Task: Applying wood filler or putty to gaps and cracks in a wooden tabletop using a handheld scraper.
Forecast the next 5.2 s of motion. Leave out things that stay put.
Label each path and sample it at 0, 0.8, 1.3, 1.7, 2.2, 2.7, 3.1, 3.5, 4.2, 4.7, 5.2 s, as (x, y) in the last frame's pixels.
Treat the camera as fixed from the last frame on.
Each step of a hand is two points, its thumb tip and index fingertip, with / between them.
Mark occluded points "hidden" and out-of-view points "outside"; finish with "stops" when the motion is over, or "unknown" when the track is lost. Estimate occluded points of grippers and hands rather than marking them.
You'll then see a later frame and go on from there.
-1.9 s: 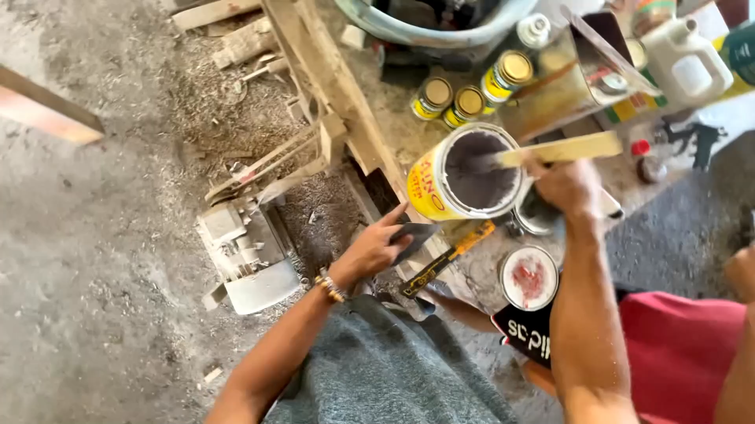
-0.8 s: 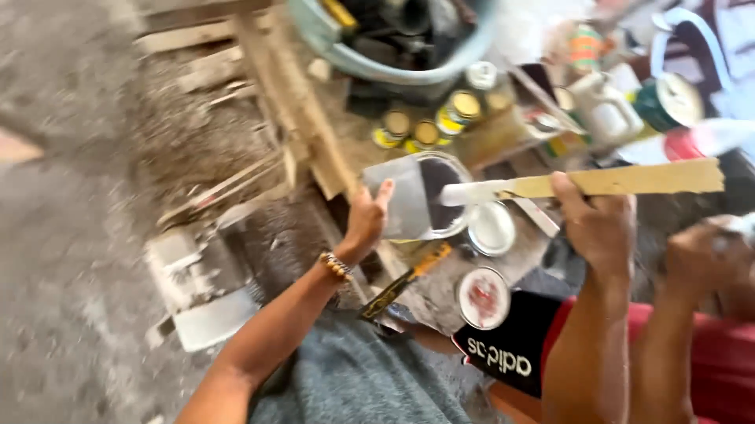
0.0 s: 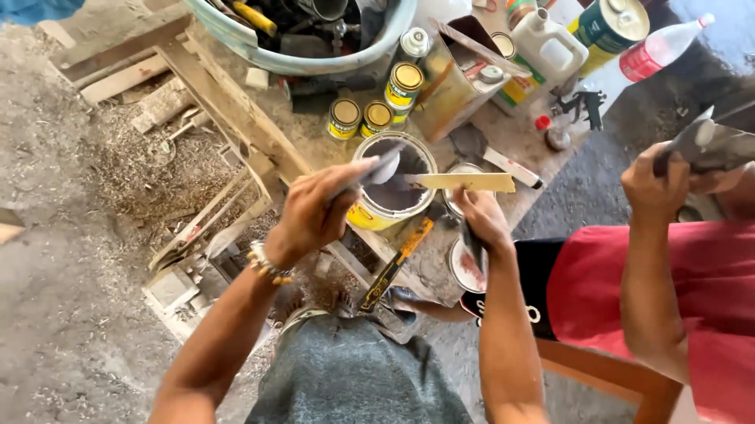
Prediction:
wide metal scraper plate: (368, 172) (292, 223) (367, 327) (397, 357) (399, 357) (394, 360) (407, 331) (353, 362) outside outside outside
small black-handled scraper: (473, 246) (451, 311) (533, 288) (518, 274) (502, 273) (496, 269) (501, 285) (408, 387) outside outside outside
left hand: (357, 179)/(358, 151) (246, 215)/(282, 197) (348, 309)/(369, 303) (375, 337)/(398, 338) (376, 340)/(402, 341) (370, 348)/(394, 341) (379, 332)/(394, 313) (321, 371)/(332, 344) outside outside outside
right hand: (456, 190)/(458, 185) (477, 287)/(454, 284) (535, 291)/(542, 281) (517, 291)/(510, 268) (495, 292)/(492, 268) (491, 289)/(485, 264) (504, 302)/(488, 276) (422, 420)/(409, 408) outside outside outside

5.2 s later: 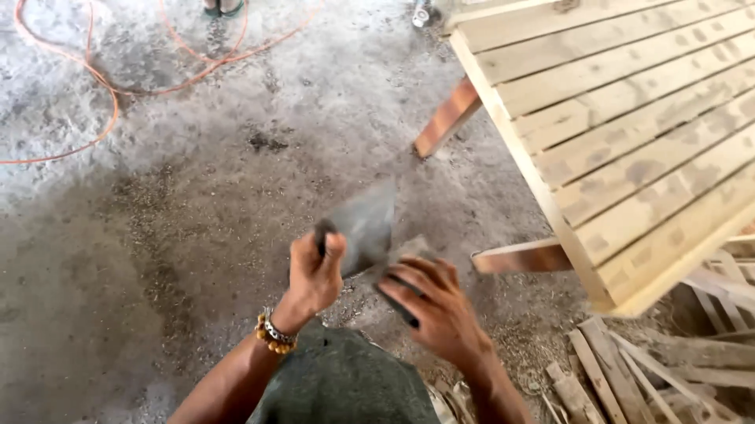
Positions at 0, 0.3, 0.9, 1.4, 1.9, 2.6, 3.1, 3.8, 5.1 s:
wide metal scraper plate: (360, 228) (408, 159) (466, 48) (574, 25) (516, 11) (541, 32) (565, 25) (530, 31) (560, 5)
small black-handled scraper: (405, 280) (444, 168) (488, 70) (594, 43) (595, 40) (572, 54) (581, 46) (574, 42) (558, 57)
left hand: (339, 235)/(336, 251) (386, 125)/(398, 134) (452, 44)/(459, 67) (566, 19)/(560, 31) (510, 14)/(506, 34) (531, 28)/(535, 38) (559, 22)/(552, 39) (508, 12)/(512, 19) (556, 3)/(548, 2)
right hand: (397, 302)/(377, 283) (447, 178)/(438, 146) (493, 95)/(479, 60) (597, 65)/(586, 29) (599, 63)/(593, 30) (573, 80)/(566, 48) (583, 71)/(571, 35) (570, 59)/(575, 29) (552, 89)/(545, 55)

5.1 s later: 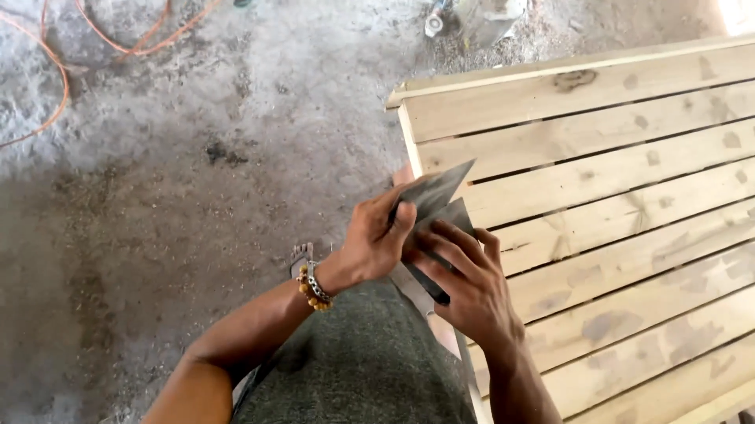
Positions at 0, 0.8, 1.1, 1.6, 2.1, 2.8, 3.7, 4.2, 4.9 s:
wide metal scraper plate: (432, 198) (430, 193) (430, 202) (435, 198) (451, 211) (476, 215) (425, 196) (443, 227) (423, 189)
small black-handled scraper: (439, 250) (478, 224) (485, 232) (455, 251) (523, 244) (499, 247) (480, 226) (503, 240) (492, 264)
left hand: (414, 206)/(427, 178) (413, 192)/(416, 199) (401, 165)/(422, 172) (412, 200)/(432, 179) (420, 174)/(437, 186) (447, 224)/(454, 216) (408, 184)/(419, 199) (403, 189)/(430, 193) (386, 178)/(396, 197)
right hand: (428, 285)/(410, 255) (479, 256)/(458, 227) (483, 239)/(479, 211) (432, 289)/(424, 250) (511, 259)/(507, 235) (500, 275)/(483, 240) (485, 262)/(454, 231) (511, 255)/(495, 217) (484, 277)/(486, 265)

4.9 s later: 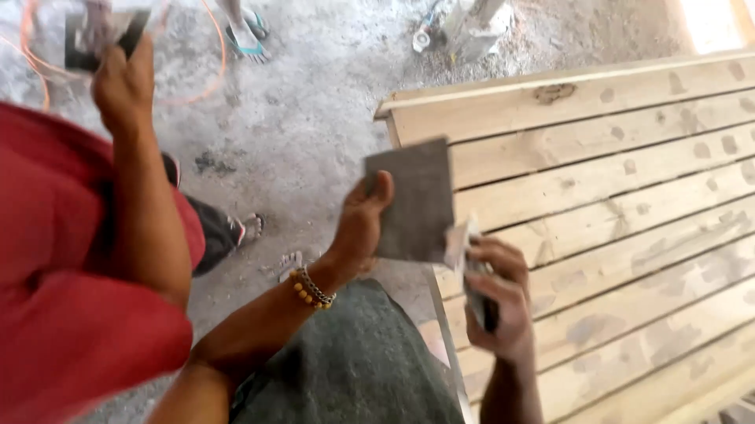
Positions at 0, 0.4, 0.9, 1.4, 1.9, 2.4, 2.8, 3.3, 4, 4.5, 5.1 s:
wide metal scraper plate: (410, 201) (416, 210) (420, 224) (394, 193) (397, 231) (410, 232) (438, 241) (461, 298) (485, 322) (408, 312) (351, 300)
small black-handled scraper: (477, 274) (472, 245) (485, 243) (418, 258) (463, 260) (451, 267) (428, 296) (520, 360) (524, 366) (463, 345) (457, 286)
left hand: (374, 191)/(384, 209) (404, 198)/(400, 219) (392, 187)/(410, 184) (374, 193)/(391, 174) (376, 193)/(390, 207) (387, 203)/(402, 217) (416, 245)/(442, 228) (443, 269)/(450, 274) (459, 290)/(468, 293) (387, 288)/(392, 298) (327, 284)/(338, 288)
right hand: (470, 287)/(471, 275) (477, 287)/(447, 250) (492, 260)/(482, 224) (425, 297)/(395, 257) (435, 270)/(435, 259) (428, 287)/(442, 251) (413, 323)/(405, 279) (480, 392)/(508, 359) (503, 370)/(522, 362) (477, 372)/(445, 358) (467, 306)/(446, 284)

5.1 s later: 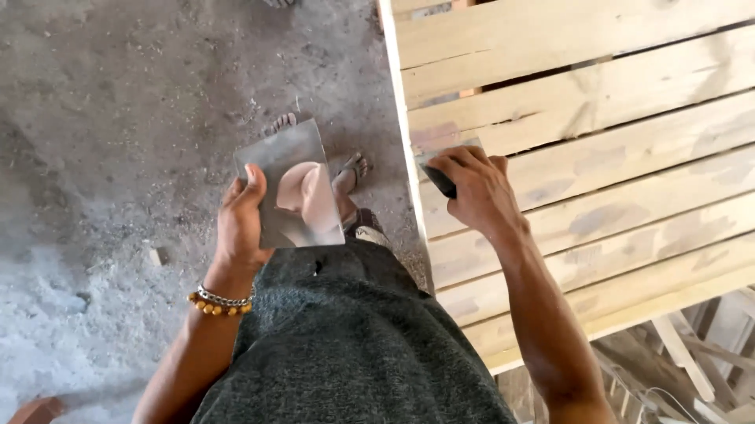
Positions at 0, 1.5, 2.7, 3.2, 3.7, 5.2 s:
wide metal scraper plate: (291, 188) (355, 178) (463, 169) (498, 54) (462, 80) (506, 137)
small black-handled scraper: (446, 168) (531, 129) (509, 225) (589, 148) (603, 98) (548, 175)
left hand: (250, 166)/(273, 169) (316, 142)/(346, 145) (456, 101)/(467, 131) (502, 19)/(493, 38) (458, 36)/(451, 61) (501, 98)/(502, 121)
right hand: (454, 195)/(431, 166) (535, 162)/(520, 130) (483, 225)/(510, 200) (572, 175)/(574, 143) (596, 139)/(589, 96) (523, 204)/(555, 175)

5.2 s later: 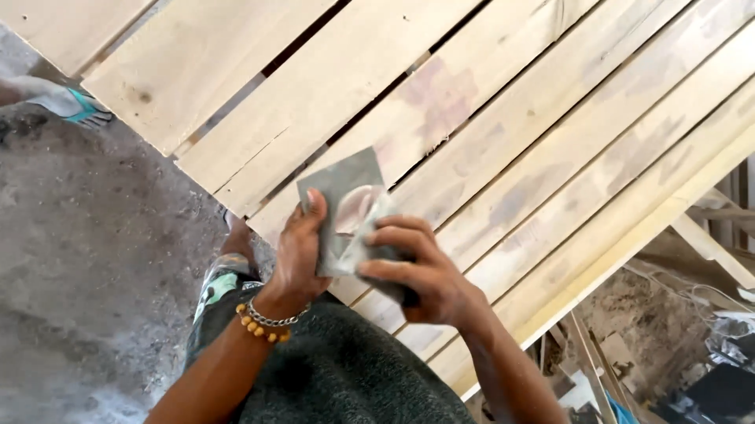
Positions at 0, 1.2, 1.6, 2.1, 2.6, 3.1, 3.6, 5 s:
wide metal scraper plate: (343, 210) (231, 200) (226, 205) (225, 209) (201, 221) (195, 216) (156, 240) (107, 249)
small black-handled scraper: (381, 250) outside (404, 35) (371, 43) (391, 107) (298, 145) (279, 142) (287, 152)
left hand: (306, 189)/(341, 185) (179, 190)/(198, 209) (185, 186)/(217, 189) (178, 191)/(198, 227) (153, 205)/(197, 198) (138, 210)/(191, 198) (89, 238)/(136, 224) (49, 240)/(88, 256)
right hand: (380, 278)/(369, 267) outside (434, 58)/(394, 23) (399, 68)/(361, 40) (410, 132)/(372, 103) (324, 161)/(285, 135) (305, 163)/(261, 126) (308, 168)/(268, 137)

